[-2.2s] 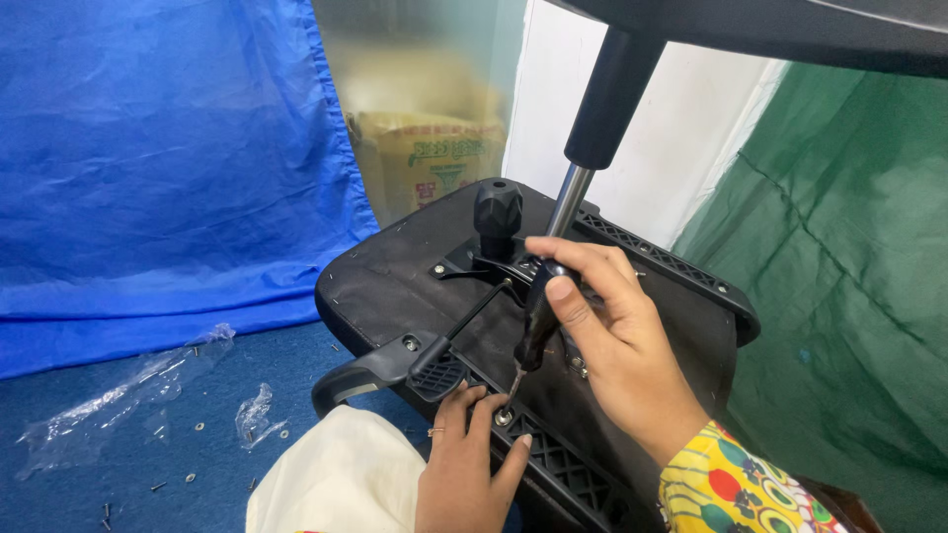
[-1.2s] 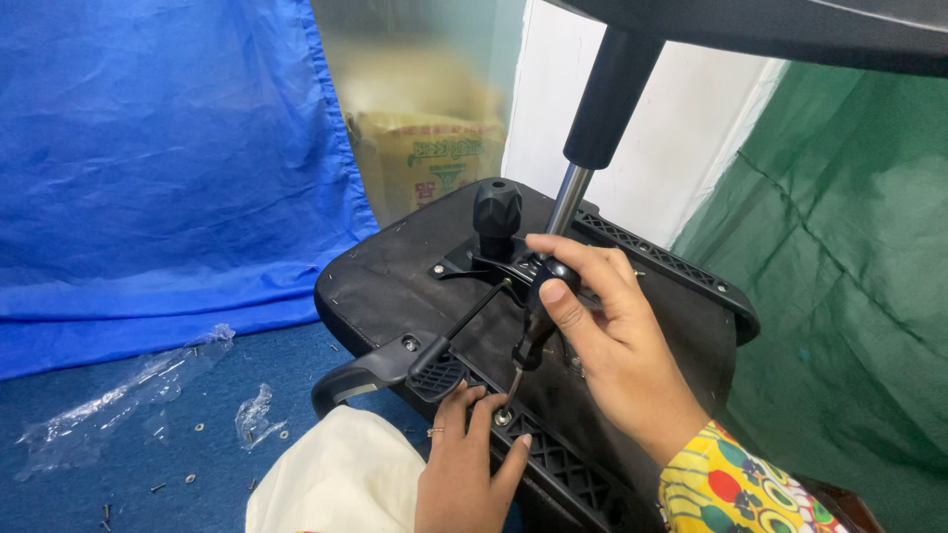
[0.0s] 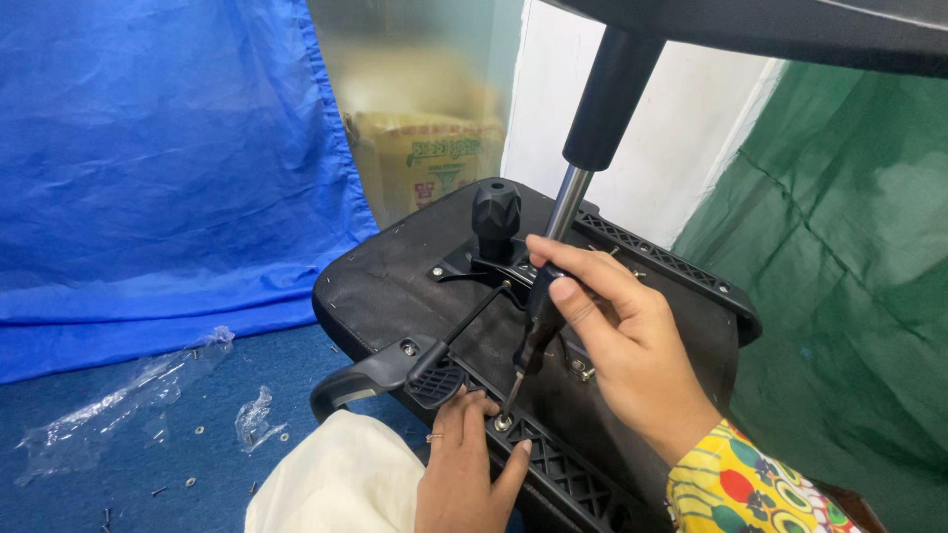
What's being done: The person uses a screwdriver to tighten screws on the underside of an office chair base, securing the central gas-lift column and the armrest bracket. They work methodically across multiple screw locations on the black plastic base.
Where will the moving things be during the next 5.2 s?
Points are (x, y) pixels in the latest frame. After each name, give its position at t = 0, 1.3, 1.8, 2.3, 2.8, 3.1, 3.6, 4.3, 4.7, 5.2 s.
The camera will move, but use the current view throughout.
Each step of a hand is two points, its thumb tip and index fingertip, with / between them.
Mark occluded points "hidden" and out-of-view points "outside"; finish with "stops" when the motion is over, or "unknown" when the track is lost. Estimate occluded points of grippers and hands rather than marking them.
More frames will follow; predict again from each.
right hand: (553, 288)/(534, 248) (560, 287)/(540, 256) (563, 287)/(533, 258) (554, 282)/(537, 252) (533, 294)/(524, 259) (534, 291)/(522, 256) (545, 290)/(533, 251) (547, 287)/(535, 259) (518, 304)/(515, 264) (526, 292)/(517, 263)

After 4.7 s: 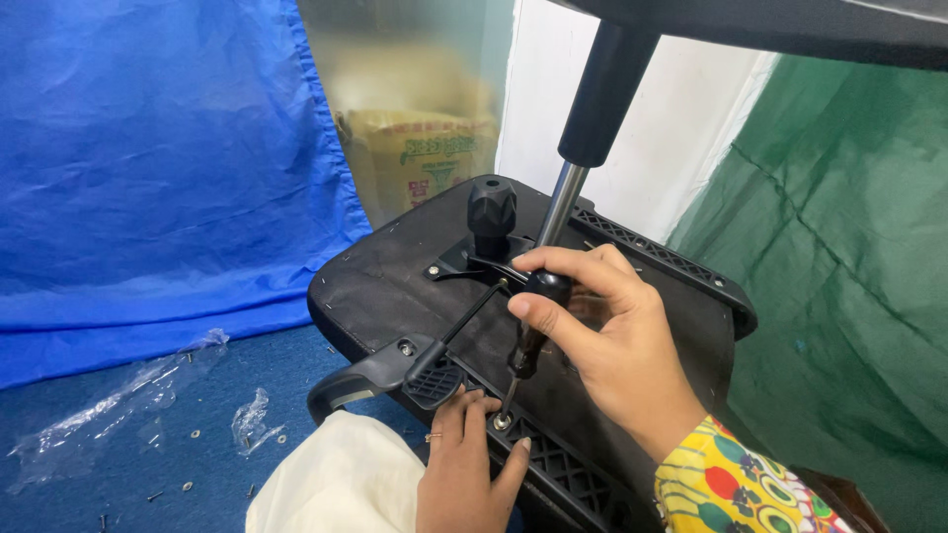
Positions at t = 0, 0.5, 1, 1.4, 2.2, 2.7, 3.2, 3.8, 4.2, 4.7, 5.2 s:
right hand: (513, 301)/(511, 261) (522, 288)/(513, 259) (521, 299)/(518, 262) (528, 297)/(518, 256) (568, 288)/(543, 239) (547, 296)/(531, 253) (563, 278)/(546, 253) (542, 301)/(530, 267) (556, 270)/(531, 248) (567, 279)/(536, 246) (562, 267)/(534, 234)

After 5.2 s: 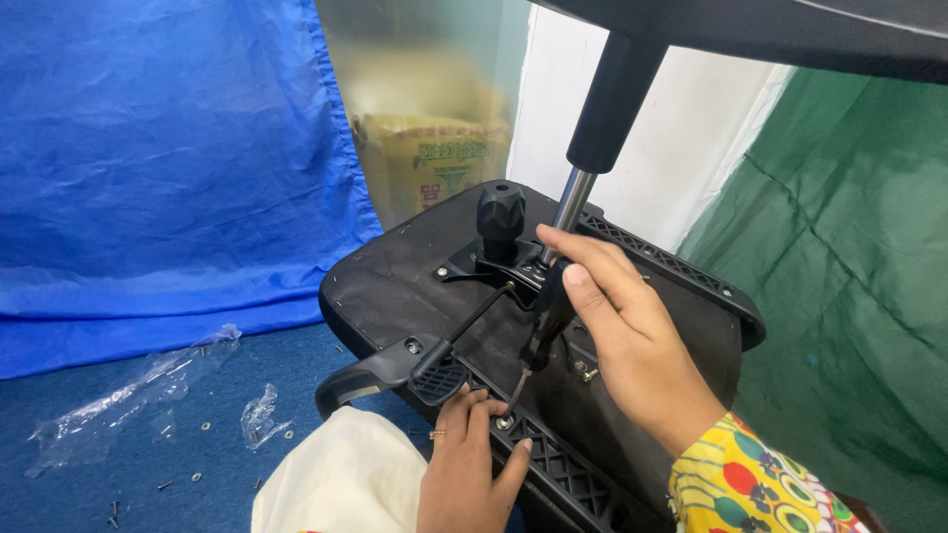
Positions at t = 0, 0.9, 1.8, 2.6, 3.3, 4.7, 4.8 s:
right hand: (571, 273)/(544, 241) (553, 288)/(539, 250) (532, 292)/(537, 250) (547, 303)/(536, 251) (537, 303)/(543, 262) (531, 313)/(514, 266) (529, 297)/(530, 258)

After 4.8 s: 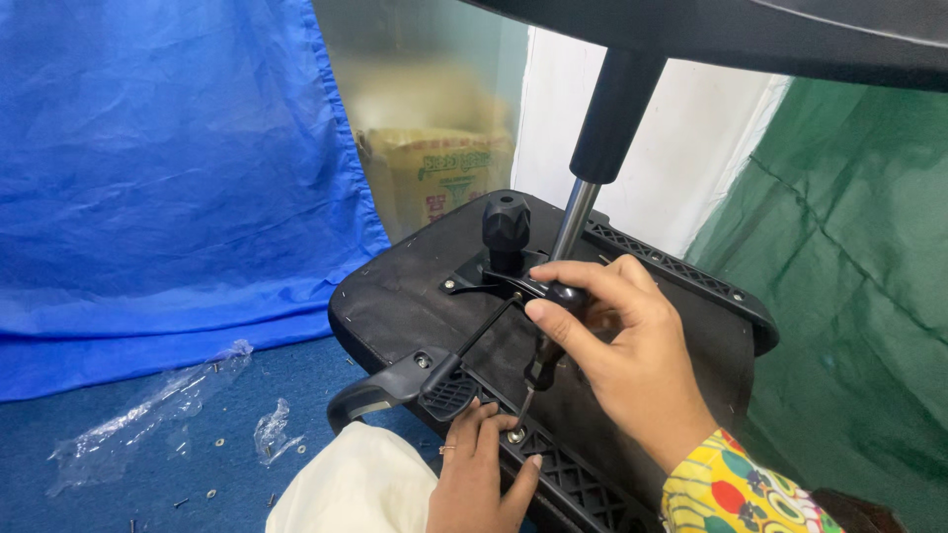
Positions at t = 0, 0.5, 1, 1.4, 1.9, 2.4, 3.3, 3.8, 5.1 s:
right hand: (534, 310)/(535, 271) (537, 311)/(538, 284) (563, 299)/(566, 277) (563, 311)/(550, 279) (567, 309)/(558, 279) (528, 332)/(525, 293) (514, 317)/(515, 288) (503, 320)/(513, 285) (533, 315)/(526, 280)

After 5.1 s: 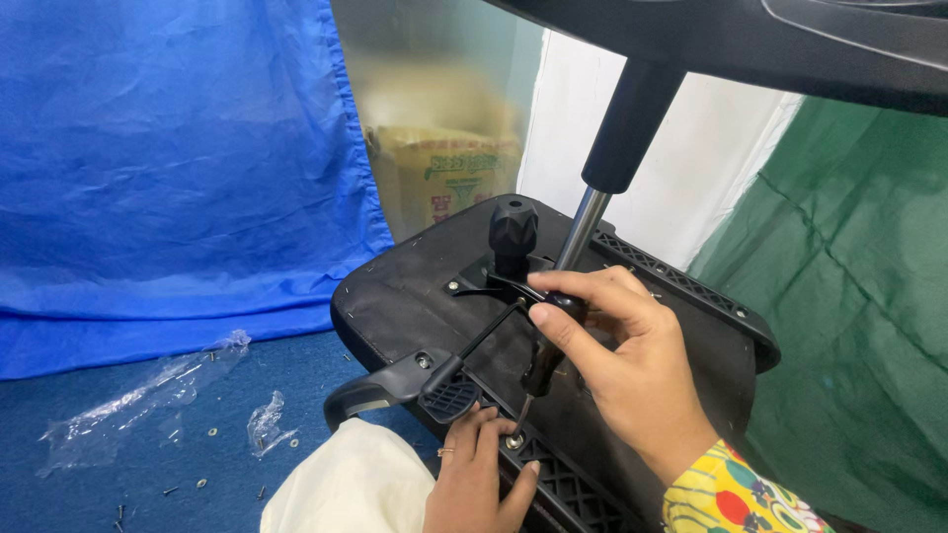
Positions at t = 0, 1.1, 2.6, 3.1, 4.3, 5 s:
black-handled screwdriver: (545, 358) (548, 358) (565, 357) (567, 359) (557, 356) (552, 356)
right hand: (541, 318)/(535, 283) (548, 306)/(535, 285) (579, 300)/(567, 275) (574, 316)/(573, 288) (582, 311)/(559, 275) (557, 323)/(544, 279)

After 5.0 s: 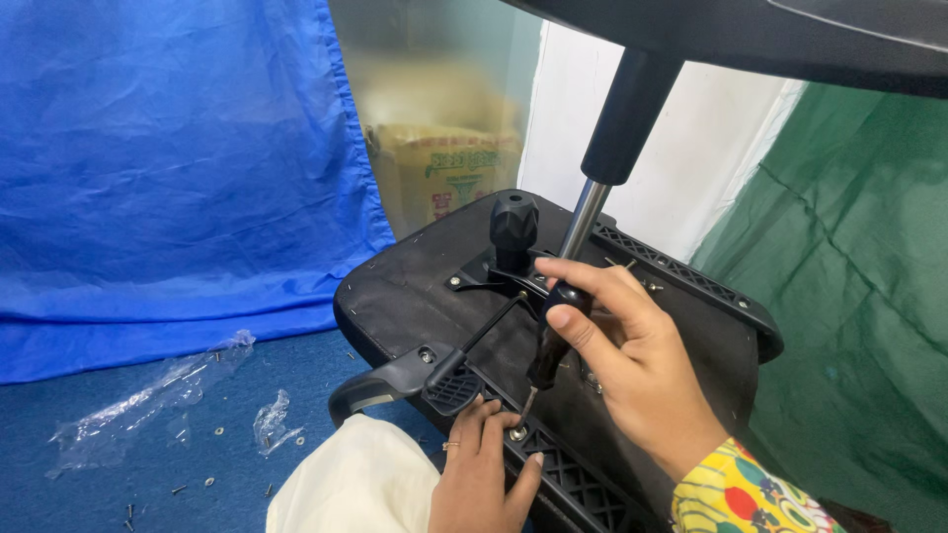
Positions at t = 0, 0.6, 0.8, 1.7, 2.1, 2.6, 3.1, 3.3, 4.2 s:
right hand: (555, 318)/(542, 274) (540, 313)/(537, 280) (570, 291)/(540, 272) (551, 300)/(548, 275) (534, 305)/(536, 282) (561, 307)/(551, 288) (561, 320)/(548, 288) (563, 300)/(549, 275) (529, 318)/(533, 292)

